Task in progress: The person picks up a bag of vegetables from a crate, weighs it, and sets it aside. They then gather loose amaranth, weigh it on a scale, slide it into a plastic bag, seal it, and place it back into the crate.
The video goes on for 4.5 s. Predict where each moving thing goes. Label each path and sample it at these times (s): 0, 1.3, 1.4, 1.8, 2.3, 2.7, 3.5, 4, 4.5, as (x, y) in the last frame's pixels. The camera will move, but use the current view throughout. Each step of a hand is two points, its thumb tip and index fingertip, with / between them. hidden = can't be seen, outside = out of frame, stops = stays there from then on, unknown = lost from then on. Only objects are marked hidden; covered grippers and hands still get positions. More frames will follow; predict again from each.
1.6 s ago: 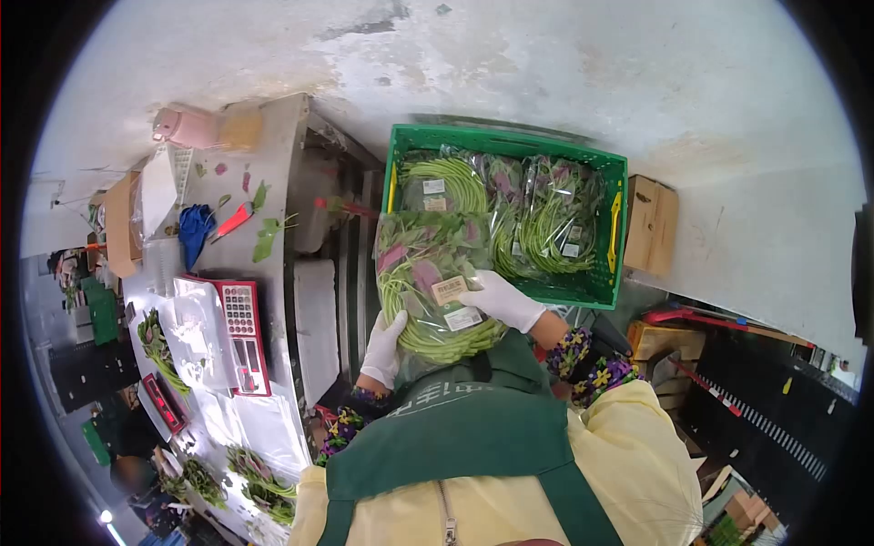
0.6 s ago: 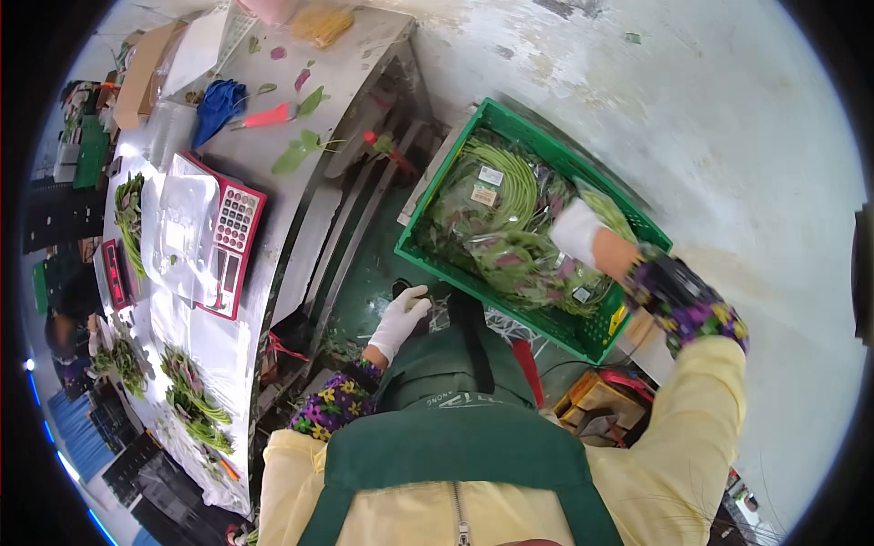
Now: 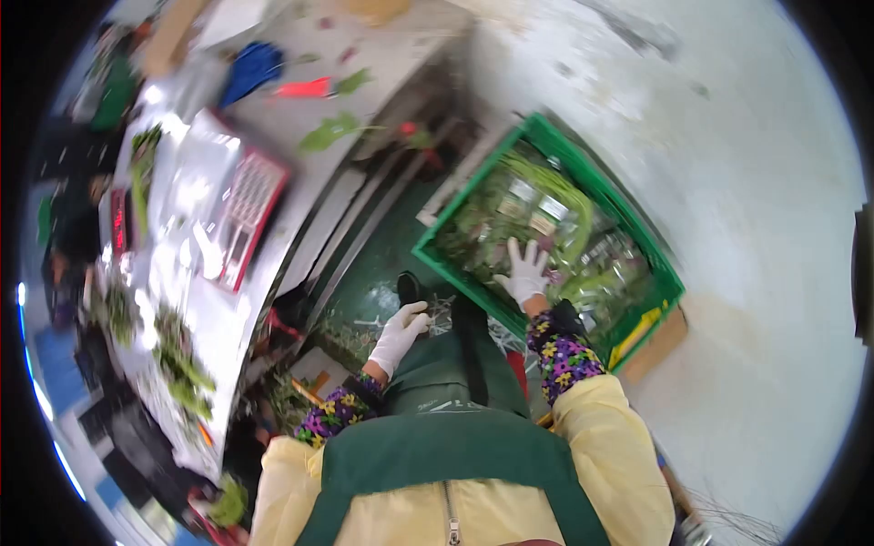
amaranth bunch with slim stems: (178, 341) (174, 348) (173, 347) (176, 345) (136, 366) (122, 388) (176, 354) stops
left hand: (424, 316)/(426, 304) (202, 377)/(203, 382) (202, 380)/(203, 383) (202, 378)/(204, 382) (151, 402)/(151, 405) (134, 416)/(134, 420) (170, 391)/(173, 394) (198, 345)/(198, 352) (180, 345)/(175, 346)
right hand: (499, 278)/(516, 239) (181, 251)/(170, 238) (181, 245)/(167, 228) (204, 246)/(185, 219) (211, 243)/(188, 222) (212, 239)/(188, 219) (202, 219)/(189, 209) (195, 215)/(178, 200) (191, 218)/(175, 203)

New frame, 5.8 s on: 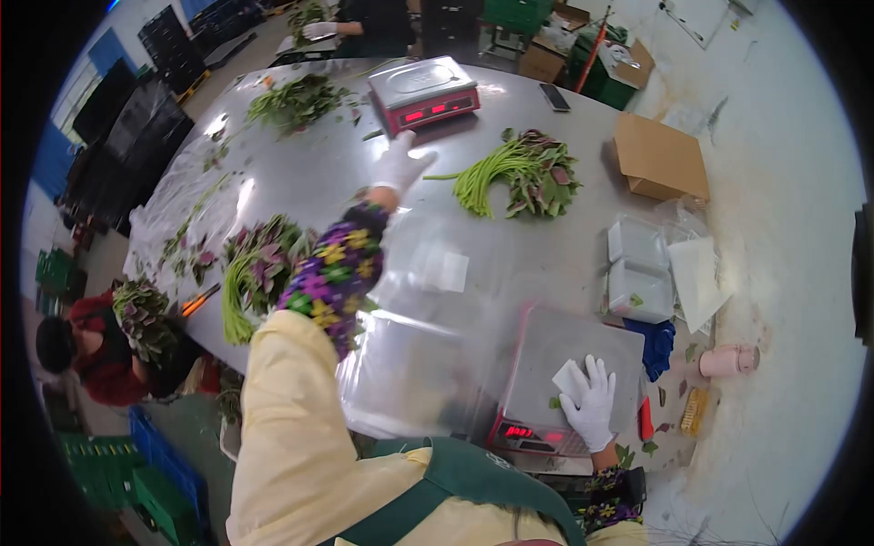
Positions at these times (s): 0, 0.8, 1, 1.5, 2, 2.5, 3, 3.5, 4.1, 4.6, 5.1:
amaranth bunch with curved stems: (519, 173) (527, 171) (528, 169) (529, 169) (543, 152) (584, 279) (580, 477) (655, 387) (606, 395) (613, 402) (615, 388)
left hand: (434, 156)/(413, 135) (473, 177)/(471, 159) (473, 176)/(470, 159) (475, 178)/(468, 160) (496, 138)/(506, 106) (589, 190)/(659, 198) (609, 411)/(724, 451) (492, 358)/(491, 355) (503, 363)/(509, 352) (499, 349)/(500, 329) (491, 374)/(484, 350)

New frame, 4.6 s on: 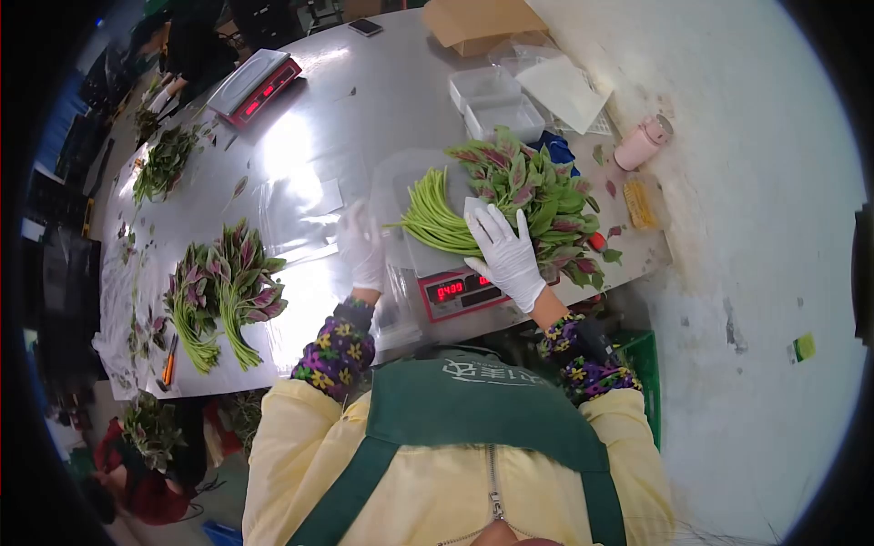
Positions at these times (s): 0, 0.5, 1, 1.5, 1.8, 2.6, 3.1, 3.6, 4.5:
amaranth bunch with curved stems: (508, 207) (508, 199) (492, 202) (494, 197) (491, 195) (485, 198) (473, 200) (469, 203) (453, 227)
translucent plastic sheet with white label: (451, 212) (451, 212) (451, 212) (450, 204) (459, 204) (468, 207) (468, 210) (472, 209) (456, 224)
left hand: (376, 222)/(365, 204) (392, 252)/(377, 238) (347, 268)/(322, 255) (455, 277)/(457, 260) (457, 260)/(459, 236) (472, 229)/(462, 222) (476, 228)/(466, 225) (475, 213)/(467, 210) (463, 239)/(452, 237)
right hand: (471, 262)/(471, 216) (469, 239)/(468, 197) (495, 265)/(491, 230) (488, 239)/(481, 205) (490, 235)/(481, 206) (489, 172)/(481, 158) (465, 151)/(467, 141) (487, 227)/(479, 159) (498, 243)/(471, 196)

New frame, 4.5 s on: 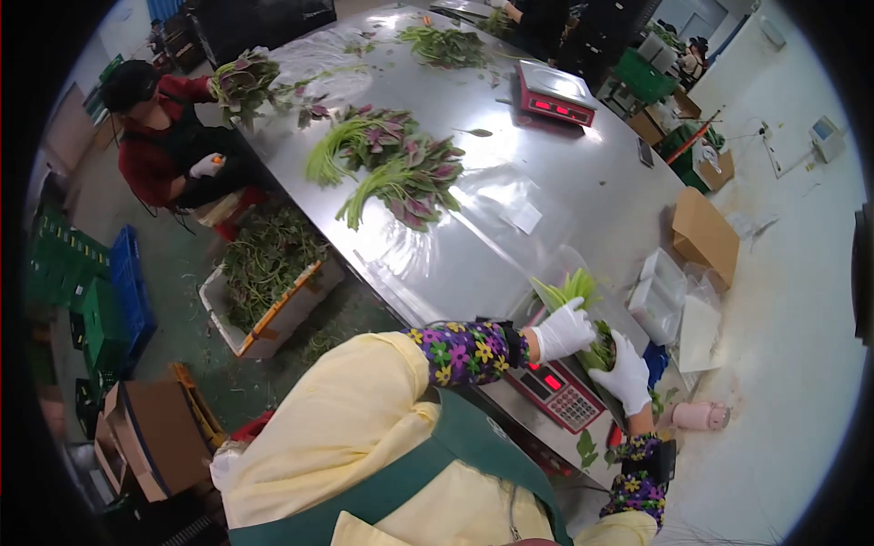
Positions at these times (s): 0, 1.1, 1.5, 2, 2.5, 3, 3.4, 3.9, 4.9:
amaranth bunch with curved stems: (587, 334) (428, 378) (429, 371) (441, 366) (505, 306) (503, 292) (530, 240) (551, 244) (545, 187)
translucent plastic sheet with white label: (583, 334) (435, 375) (437, 366) (455, 350) (524, 293) (520, 274) (512, 263) (497, 244) (737, 425)
clear self-seal plastic bag: (444, 259) (445, 268) (458, 251) (427, 236) (481, 286) (495, 282) (487, 237) (519, 237) (572, 176)
left hand: (583, 347)/(580, 339) (448, 299)/(450, 293) (476, 287)/(474, 281) (480, 364)/(487, 351) (492, 298)/(496, 290) (498, 244)/(522, 280) (494, 234)/(540, 251) (479, 230)/(514, 272) (556, 89)/(568, 102)
right hand: (595, 373)/(615, 332) (416, 421)/(439, 408) (419, 413)/(443, 400) (441, 399)/(458, 388) (507, 327)/(519, 320) (525, 285)/(534, 286) (494, 236)/(521, 185) (502, 255)/(512, 244) (704, 506)/(724, 496)

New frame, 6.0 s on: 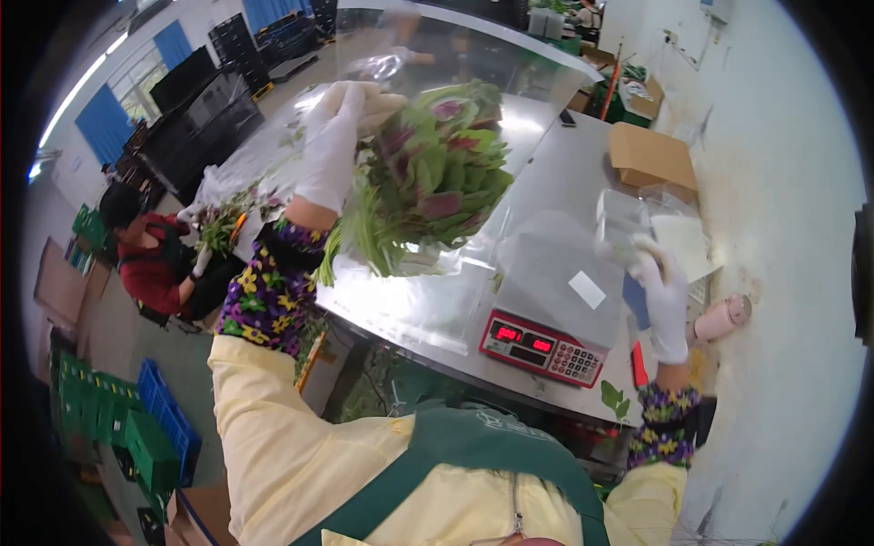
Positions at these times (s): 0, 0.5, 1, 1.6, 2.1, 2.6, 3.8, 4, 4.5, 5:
amaranth bunch with curved stems: (426, 177) (464, 179) (588, 195) (553, 292) (548, 293) (537, 293) (536, 294) (535, 296) (546, 293) (551, 288)
clear self-seal plastic bag: (440, 150) (479, 144) (587, 174) (547, 308) (542, 312) (531, 313) (528, 310) (527, 311) (539, 307) (551, 291)
white adhesive backing strip: (485, 27) outside (554, 90) (503, 400) (494, 397) (481, 397) hidden hidden hidden hidden
left hand: (358, 85)/(378, 91) (371, 66)/(392, 72) (504, 147)/(518, 150) (475, 342)/(479, 347) (457, 350)/(464, 360) (452, 354)/(459, 365) (439, 349)/(447, 357) (444, 330)/(454, 301) (458, 338)/(484, 335) (487, 291)/(490, 305)
right hand: (642, 259)/(638, 241) (585, 121)/(576, 126) (683, 221)/(679, 222) (572, 379)/(567, 384) (562, 417)/(559, 418) (533, 415)/(538, 410) (458, 524)/(464, 523) (516, 466)/(524, 459) (552, 390)/(542, 370) (582, 354)/(571, 361)

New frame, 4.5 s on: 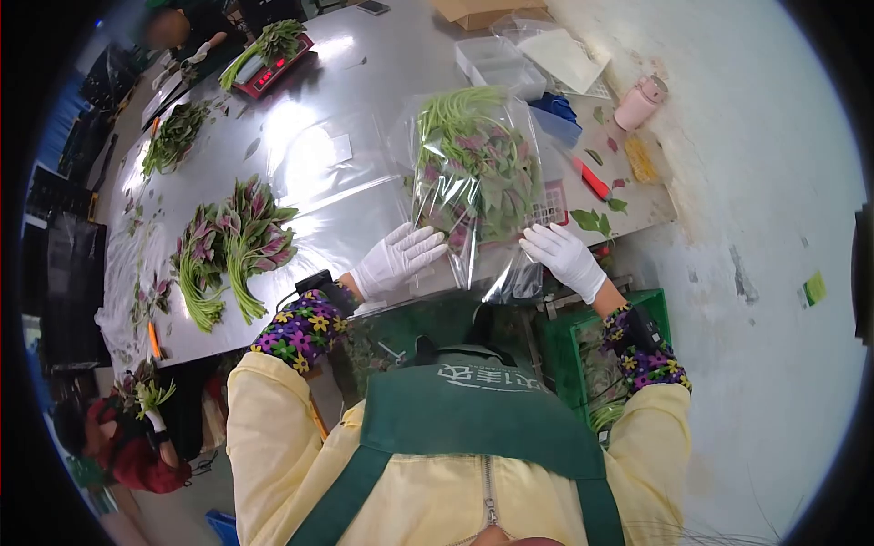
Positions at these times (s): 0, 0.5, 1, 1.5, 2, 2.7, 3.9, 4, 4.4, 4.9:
amaranth bunch with curved stems: (477, 164) (476, 157) (476, 151) (475, 161) (474, 117) (560, 181) (641, 334) (651, 347) (625, 375) (618, 356)
clear self-seal plastic bag: (478, 182) (477, 159) (477, 155) (475, 161) (474, 120) (560, 181) (640, 333) (651, 347) (624, 375) (618, 356)
left hand: (419, 265)/(444, 244) (415, 201)/(426, 212) (476, 201)/(469, 177) (408, 209)/(407, 213) (465, 183)/(453, 166) (506, 224)/(506, 172) (587, 333)/(582, 322) (594, 343)/(586, 332) (555, 350)/(546, 343) (534, 351)/(527, 343)
right hand: (544, 252)/(523, 239) (548, 201)/(540, 214) (541, 192)/(537, 211) (540, 191)/(553, 165) (507, 146)/(503, 121) (564, 77)/(559, 77) (647, 378)/(652, 362) (659, 386)/(666, 370) (630, 382)/(625, 374) (618, 388)/(630, 382)

